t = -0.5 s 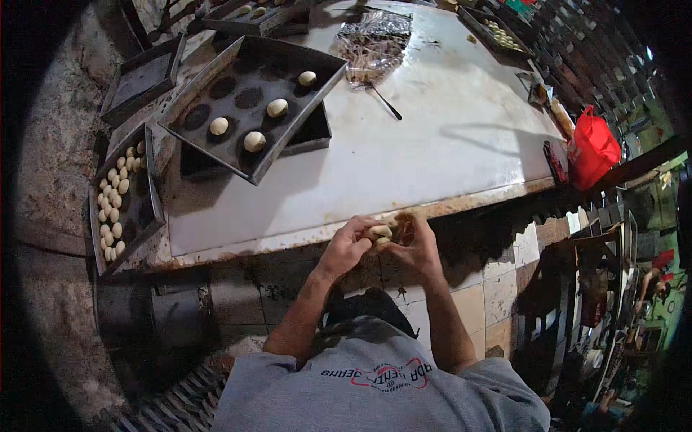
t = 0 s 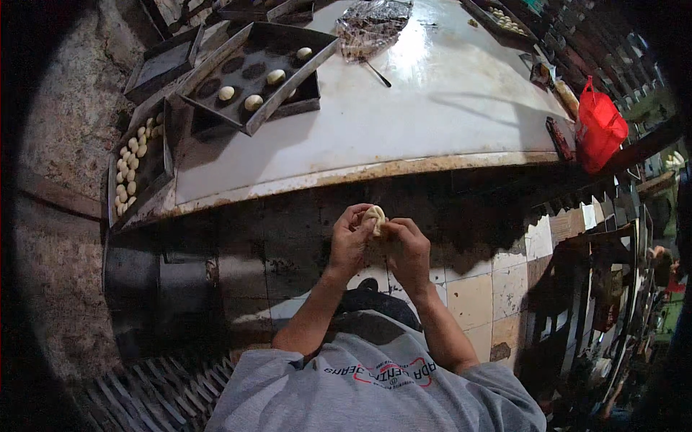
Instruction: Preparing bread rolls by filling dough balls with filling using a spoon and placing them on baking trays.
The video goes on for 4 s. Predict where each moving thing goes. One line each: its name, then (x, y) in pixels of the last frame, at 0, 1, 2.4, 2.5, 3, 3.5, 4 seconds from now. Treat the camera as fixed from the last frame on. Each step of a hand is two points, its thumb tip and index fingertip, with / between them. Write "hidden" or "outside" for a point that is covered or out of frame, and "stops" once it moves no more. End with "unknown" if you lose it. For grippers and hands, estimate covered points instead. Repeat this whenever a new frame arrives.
filled dough ball: (373, 219) hidden (270, 82) (245, 57) (249, 67) stops
left hand: (372, 220)/(374, 208) (309, 165)/(306, 156) (147, 193)/(141, 192) (148, 194)/(143, 194) (142, 190)/(138, 190) (319, 349)/(360, 339) outside
right hand: (384, 237)/(387, 226) (374, 145)/(379, 133) (273, 81)/(286, 78) (249, 58)/(257, 47) (284, 73)/(295, 64) (350, 348)/(357, 347) (382, 372)/(383, 372)

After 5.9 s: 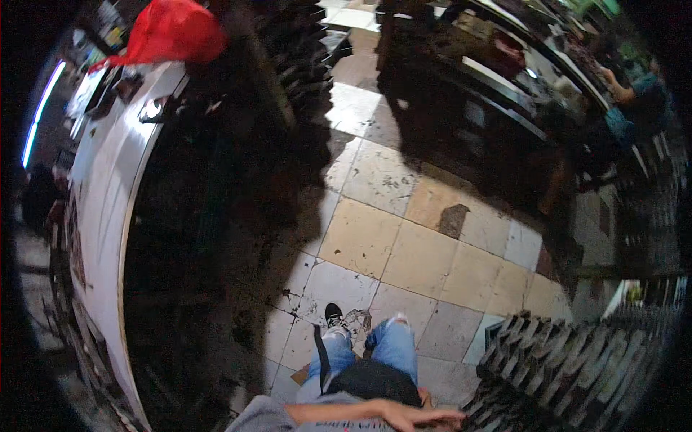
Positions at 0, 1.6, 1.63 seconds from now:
left hand: (420, 429)/(461, 407) (377, 21)/(371, 24) (375, 22)/(369, 26)
right hand: (410, 391)/(413, 388) (453, 82)/(451, 85) (453, 79)/(452, 82)

